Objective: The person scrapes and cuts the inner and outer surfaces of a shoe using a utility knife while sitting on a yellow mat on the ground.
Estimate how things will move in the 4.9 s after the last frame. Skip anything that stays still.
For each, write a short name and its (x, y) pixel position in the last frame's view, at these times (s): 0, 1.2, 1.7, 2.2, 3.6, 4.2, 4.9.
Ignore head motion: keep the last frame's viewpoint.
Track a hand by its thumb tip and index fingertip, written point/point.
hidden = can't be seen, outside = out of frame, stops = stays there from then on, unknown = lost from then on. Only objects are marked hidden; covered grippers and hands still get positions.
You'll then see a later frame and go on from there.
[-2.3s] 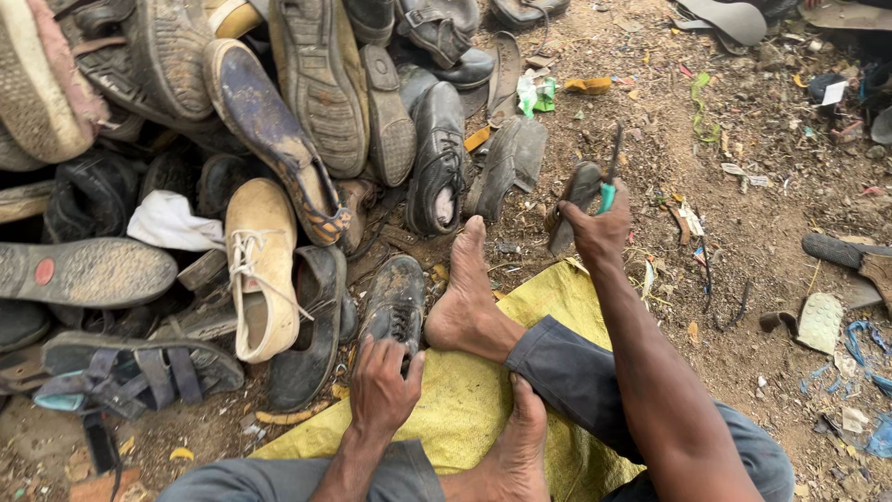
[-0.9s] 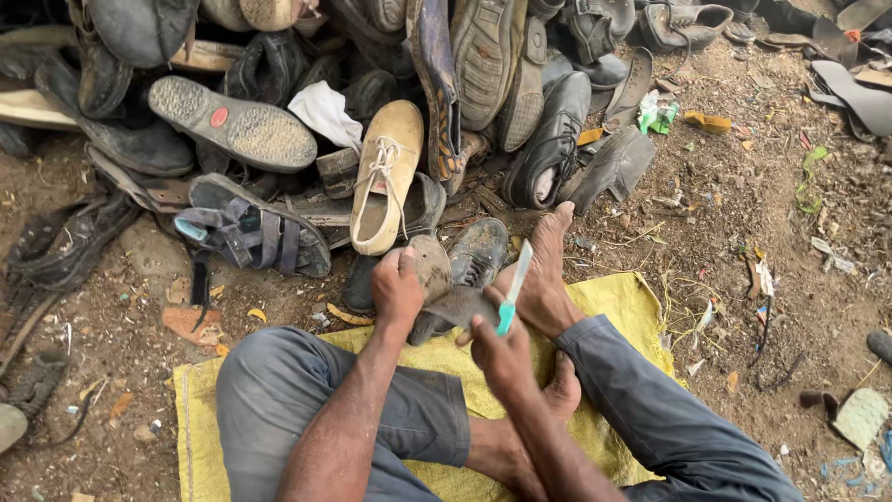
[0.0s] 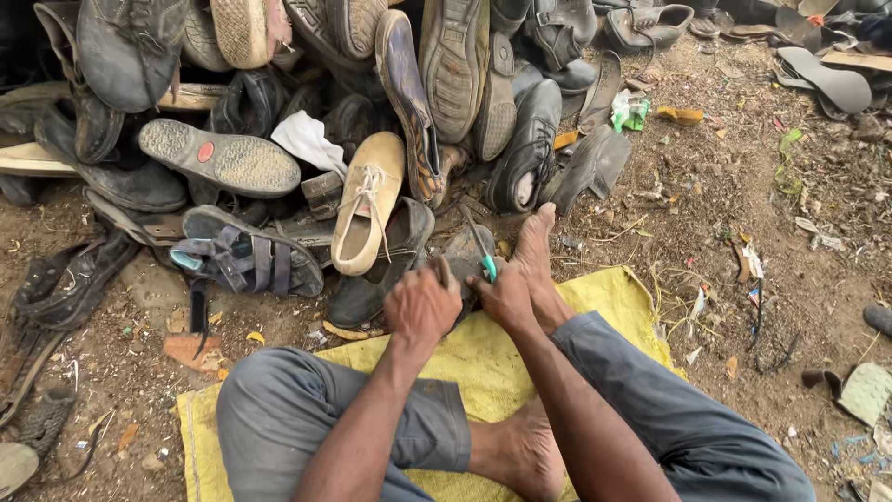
utility knife with teal handle: (485, 258) (448, 329) (442, 344) (442, 345) (426, 377) (429, 369) (440, 364)
worn brown-gray shoe piece: (439, 275) (424, 290) (413, 277) (413, 275) (402, 281) stops
left hand: (450, 272)/(428, 281) (425, 266)/(413, 299) (413, 264)/(408, 293) (411, 259)/(404, 285) (401, 262)/(391, 287) (397, 260)/(385, 289) (394, 259)/(390, 272)
right hand: (472, 279)/(487, 273) (449, 334)/(446, 345) (442, 353)/(445, 357) (440, 354)/(444, 357) (425, 385)/(431, 390) (428, 382)/(437, 389) (439, 372)/(442, 383)

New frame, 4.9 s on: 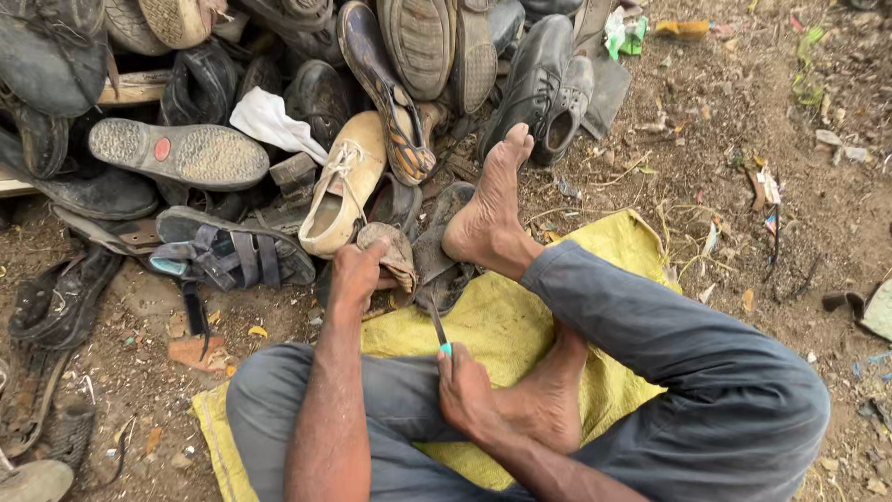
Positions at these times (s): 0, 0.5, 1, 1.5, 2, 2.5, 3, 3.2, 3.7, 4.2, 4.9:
utility knife with teal handle: (443, 342) (443, 342) (472, 326) (437, 296) (439, 316) (471, 331) (718, 209) (661, 244) (526, 328) (554, 294) (548, 302)
worn brown-gray shoe piece: (392, 257) (405, 258) (407, 256) (403, 279) (387, 311) (164, 371) (664, 268) hidden hidden hidden hidden
dark dusty shoe sole: (439, 240) (439, 240) (439, 240) (439, 240) (439, 240) (439, 240) (439, 240) (439, 240) (116, 356) hidden hidden
dark lace-up shoe upper: hidden hidden hidden hidden hidden hidden (494, 293) (494, 293) (494, 293) (472, 243) (468, 281)
left hand: (383, 240)/(382, 254) (404, 241)/(401, 254) (397, 245)/(384, 252) (401, 278)/(384, 300) (375, 322)/(381, 331) (249, 392)/(231, 368) (458, 351)/(445, 337) (458, 300)/(433, 261) (314, 352)/(291, 312) (505, 296)/(477, 270) (468, 322)/(463, 311)
right hand: (442, 350)/(447, 360) (439, 351)/(447, 361) (475, 341)/(475, 348) (442, 312)/(440, 283) (460, 354)/(445, 322) (468, 348)/(472, 336) (633, 252)/(641, 239) (655, 239)/(657, 229) (534, 338)/(538, 351) (557, 319)/(548, 308) (556, 313)/(545, 314)

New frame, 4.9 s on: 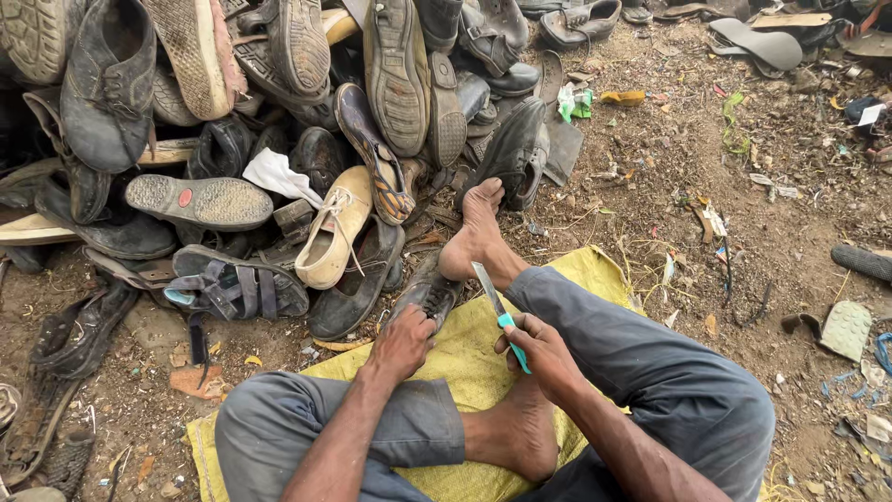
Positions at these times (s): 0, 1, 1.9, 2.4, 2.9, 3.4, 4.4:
utility knife with teal handle: (502, 315) (443, 315) (448, 343) (452, 371) (460, 371) (479, 361) (510, 382)
dark lace-up shoe upper: (425, 297) (422, 275) (425, 273) (433, 278) (449, 286) (469, 289) (472, 284)
left hand: (434, 343)/(429, 332) (421, 311)/(419, 319) (425, 309)/(417, 309) (435, 320)/(431, 319) (458, 322)/(458, 322) (486, 327)/(488, 328) (492, 345)/(488, 336)
right hand: (509, 325)/(500, 327) (458, 338)/(458, 328) (450, 354)/(457, 359) (456, 383)/(460, 387) (462, 382)/(465, 390) (476, 363)/(482, 368) (510, 395)/(505, 395)

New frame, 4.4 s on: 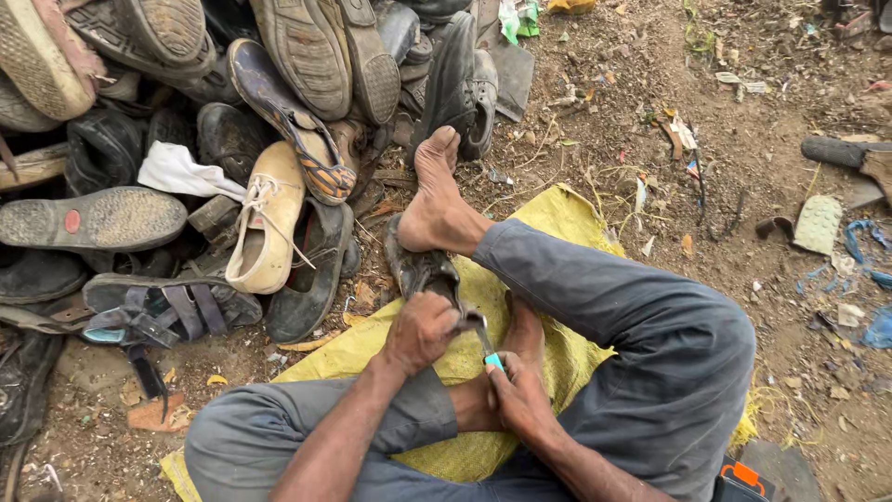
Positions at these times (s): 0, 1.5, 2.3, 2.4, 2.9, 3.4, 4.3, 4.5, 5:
utility knife with teal handle: (489, 356) (463, 372) (432, 292) (433, 297) (434, 325) (422, 308) (454, 409) (483, 366) (472, 317)
dark lace-up shoe upper: (424, 275) (438, 290) (368, 329) (367, 328) (368, 330) (378, 316) (404, 299) (405, 296) (397, 280)
left hand: (462, 328)/(455, 319) (416, 315)/(437, 304) (425, 284)/(414, 281) (421, 285)/(415, 283) (420, 279)/(410, 273) (399, 264)/(392, 265) (419, 320)/(395, 293) (422, 292)/(401, 293) (403, 263)/(395, 261)
right hand: (491, 370)/(487, 369) (456, 378)/(459, 392) (431, 295)/(435, 295) (433, 295)/(438, 297) (428, 330)/(436, 338) (416, 311)/(424, 318) (453, 419)/(457, 432) (480, 372)/(482, 390) (479, 325)/(474, 326)

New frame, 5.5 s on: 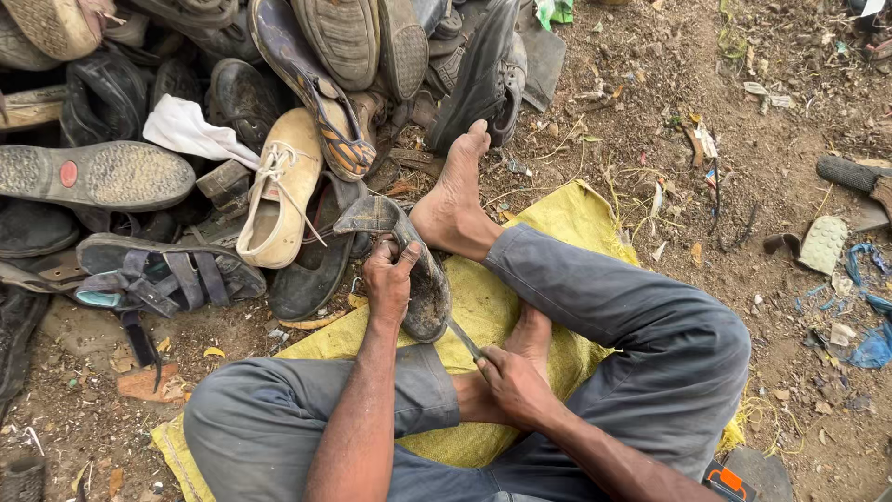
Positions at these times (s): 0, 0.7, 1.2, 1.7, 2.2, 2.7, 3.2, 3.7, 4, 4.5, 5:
utility knife with teal handle: (475, 353) (439, 358) (499, 341) (404, 241) (407, 257) (421, 282) (446, 323) (471, 356) (492, 314) (473, 314) (489, 323)
dark lace-up shoe upper: (411, 272) (405, 270) (364, 268) (385, 280) (392, 298) (395, 314) (392, 329) (350, 365) (262, 329) (406, 300) (415, 292)
left hand: (419, 245)/(416, 248) (387, 243)/(397, 245) (386, 279)/(354, 268) (401, 288)/(367, 278) (390, 303)/(363, 297) (384, 312)/(365, 307) (380, 333)/(366, 326) (332, 377)/(318, 378) (292, 336)/(271, 336) (439, 299)/(416, 278) (442, 333)/(422, 282)
right hand: (479, 359)/(477, 358) (440, 365)/(447, 361) (504, 362)/(495, 328) (422, 264)/(403, 235) (432, 289)/(410, 254) (447, 310)/(423, 274) (485, 351)/(453, 319) (511, 373)/(476, 353) (514, 334)/(497, 308) (492, 326)/(477, 314) (493, 327)/(478, 310)

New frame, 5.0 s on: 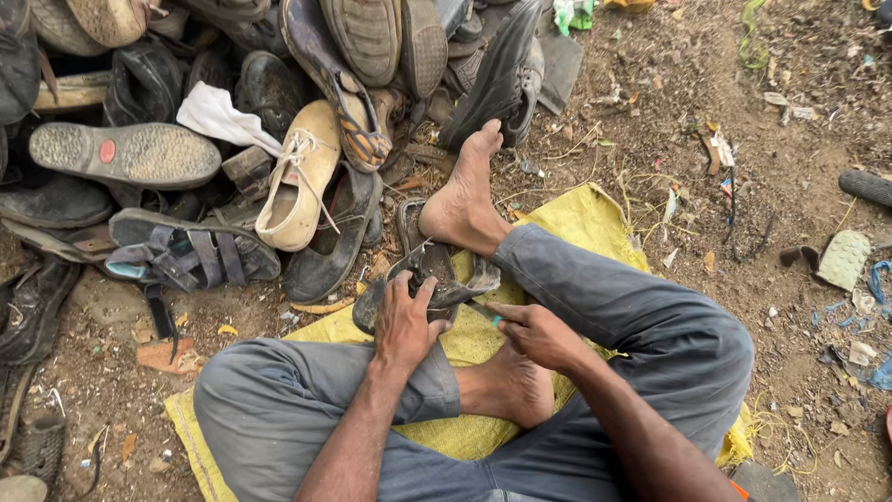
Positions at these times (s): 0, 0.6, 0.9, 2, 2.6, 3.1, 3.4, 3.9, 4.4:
utility knife with teal handle: (493, 319) (507, 318) (506, 315) (503, 308) (493, 309) (510, 295) (516, 305) (518, 307) (458, 299)
dark lace-up shoe upper: (422, 286) (420, 261) (313, 244) outside hidden hidden hidden hidden hidden
brown detached shoe sole: (428, 258) (428, 258) (428, 258) outside hidden hidden hidden hidden hidden
black slip-on shoe: (333, 238) (333, 238) (333, 238) (333, 238) (338, 238) (416, 268) (422, 275) (424, 281) (436, 280)
left hand: (447, 328)/(429, 276) (404, 287)/(397, 274) (300, 258)/(283, 271) (87, 384)/(84, 344) (335, 268)/(327, 270) (466, 296)/(443, 281) (422, 297)/(418, 300) (457, 296)/(443, 257) (429, 305)/(420, 300)
right hand: (498, 324)/(483, 306) (516, 327)/(503, 306) (513, 325)/(500, 302) (514, 318)/(502, 293) (503, 321)/(492, 298) (519, 310)/(508, 281) (524, 319)/(513, 288) (524, 319)/(523, 291) (460, 313)/(465, 306)

